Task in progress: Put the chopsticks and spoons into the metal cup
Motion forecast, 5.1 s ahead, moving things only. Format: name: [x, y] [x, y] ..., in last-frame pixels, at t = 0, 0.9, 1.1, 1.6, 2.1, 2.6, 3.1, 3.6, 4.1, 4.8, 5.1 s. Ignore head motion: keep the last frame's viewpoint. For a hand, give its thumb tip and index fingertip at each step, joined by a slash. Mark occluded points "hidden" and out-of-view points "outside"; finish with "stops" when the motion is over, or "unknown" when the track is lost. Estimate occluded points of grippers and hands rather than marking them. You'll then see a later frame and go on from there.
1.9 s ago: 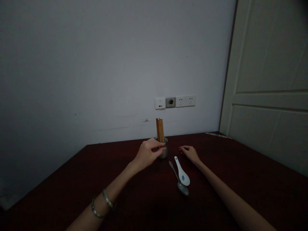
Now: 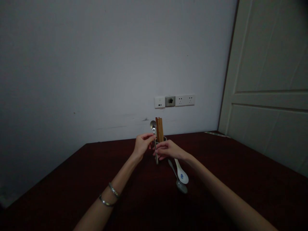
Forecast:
small round metal spoon: [154, 135] [155, 136] [155, 137] [153, 123] [154, 122] [155, 128] [155, 132] stops
left hand: [157, 136]/[155, 136] [157, 135]/[157, 137] [157, 136]/[157, 138] [154, 121]/[154, 122] [154, 119]/[154, 120] [155, 125]/[155, 126] [155, 129]/[154, 131] [156, 132]/[155, 134] stops
right hand: [156, 152]/[153, 151] [156, 153]/[155, 153] [157, 153]/[155, 152] [170, 139]/[169, 139] [188, 141]/[187, 141] [188, 143]/[187, 144] [187, 144]/[186, 145] stops

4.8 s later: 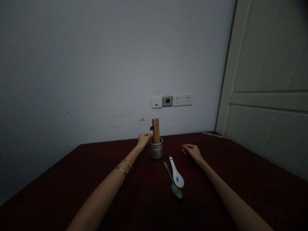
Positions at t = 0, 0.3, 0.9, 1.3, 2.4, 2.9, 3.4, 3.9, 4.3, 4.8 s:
left hand: [153, 135]/[153, 136] [153, 135]/[153, 136] [153, 135]/[153, 137] [152, 135]/[152, 137] [152, 135]/[152, 137] [153, 136]/[152, 137] [140, 140]/[142, 143] [138, 145]/[140, 148] stops
right hand: [183, 146]/[182, 147] [183, 146]/[182, 147] [183, 147]/[182, 147] [183, 147]/[182, 147] [183, 147]/[181, 147] [183, 147]/[182, 148] [183, 147]/[181, 148] [182, 145]/[182, 146] [169, 157]/[172, 159] [171, 171]/[173, 173]

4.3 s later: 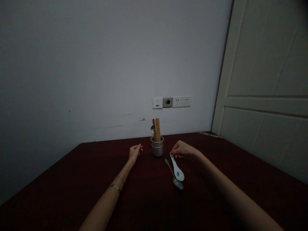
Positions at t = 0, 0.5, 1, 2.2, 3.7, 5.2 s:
large oval metal spoon: [174, 176] [174, 176] [174, 177] [171, 167] [166, 149] [159, 137]
left hand: [141, 144]/[142, 147] [141, 144]/[143, 148] [141, 145]/[143, 148] [141, 145]/[143, 149] [158, 147]/[161, 141] [161, 148]/[160, 153]
right hand: [171, 153]/[173, 156] [173, 167]/[174, 168] [172, 170]/[173, 169] [172, 169]/[171, 167] [164, 147]/[169, 148] [160, 143]/[160, 142]

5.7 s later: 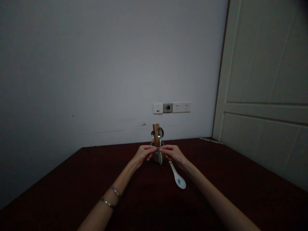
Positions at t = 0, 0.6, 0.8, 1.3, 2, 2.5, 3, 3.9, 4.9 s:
large oval metal spoon: [160, 144] [155, 151] [151, 141] [151, 130] [154, 140] stops
left hand: [156, 149]/[158, 150] [156, 147]/[155, 151] [151, 139]/[151, 142] [151, 128]/[149, 130] [153, 139]/[152, 141] [154, 141]/[152, 141] [154, 141]/[152, 142] [155, 142]/[153, 142] [142, 146]/[143, 147]
right hand: [160, 149]/[160, 150] [156, 156]/[155, 157] [163, 150]/[161, 150] [185, 150]/[183, 150] [185, 152]/[184, 151] [185, 151]/[184, 151] [185, 151]/[184, 151] [185, 152]/[184, 151] [176, 156]/[176, 156]

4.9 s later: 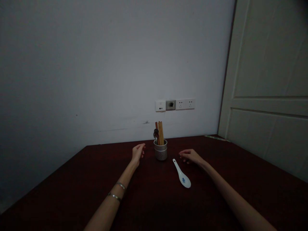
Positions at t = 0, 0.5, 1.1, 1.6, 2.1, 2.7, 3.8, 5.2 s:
white ceramic soup spoon: [182, 175] [182, 175] [182, 175] [181, 175] [176, 160] [175, 152] [161, 149] [156, 132]
left hand: [145, 144]/[146, 146] [146, 150]/[148, 151] [147, 152]/[149, 152] [147, 152]/[149, 152] [147, 151]/[149, 152] [166, 160]/[164, 165] [154, 140]/[151, 146] [153, 123]/[153, 124]
right hand: [180, 154]/[180, 155] [172, 159]/[171, 159] [174, 162]/[172, 159] [174, 160]/[172, 158] [172, 146]/[170, 142] [176, 139]/[174, 136] [167, 159]/[166, 158] [182, 149]/[180, 149]

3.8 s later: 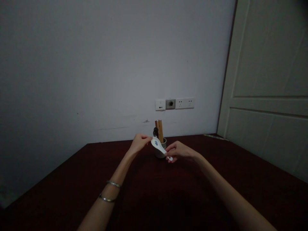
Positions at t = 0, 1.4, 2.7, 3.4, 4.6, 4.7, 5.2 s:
white ceramic soup spoon: [160, 147] [155, 130] [158, 142] stops
left hand: [153, 138]/[150, 144] [153, 122]/[153, 123] [155, 137]/[156, 137] [157, 139]/[157, 140] [156, 139]/[156, 138] [156, 139]/[156, 138] [149, 140]/[150, 139]
right hand: [166, 156]/[164, 155] [181, 148]/[179, 148] [179, 150]/[177, 151] [166, 156]/[168, 145] [167, 159]/[166, 151] [167, 159]/[166, 151] [170, 157]/[169, 149]

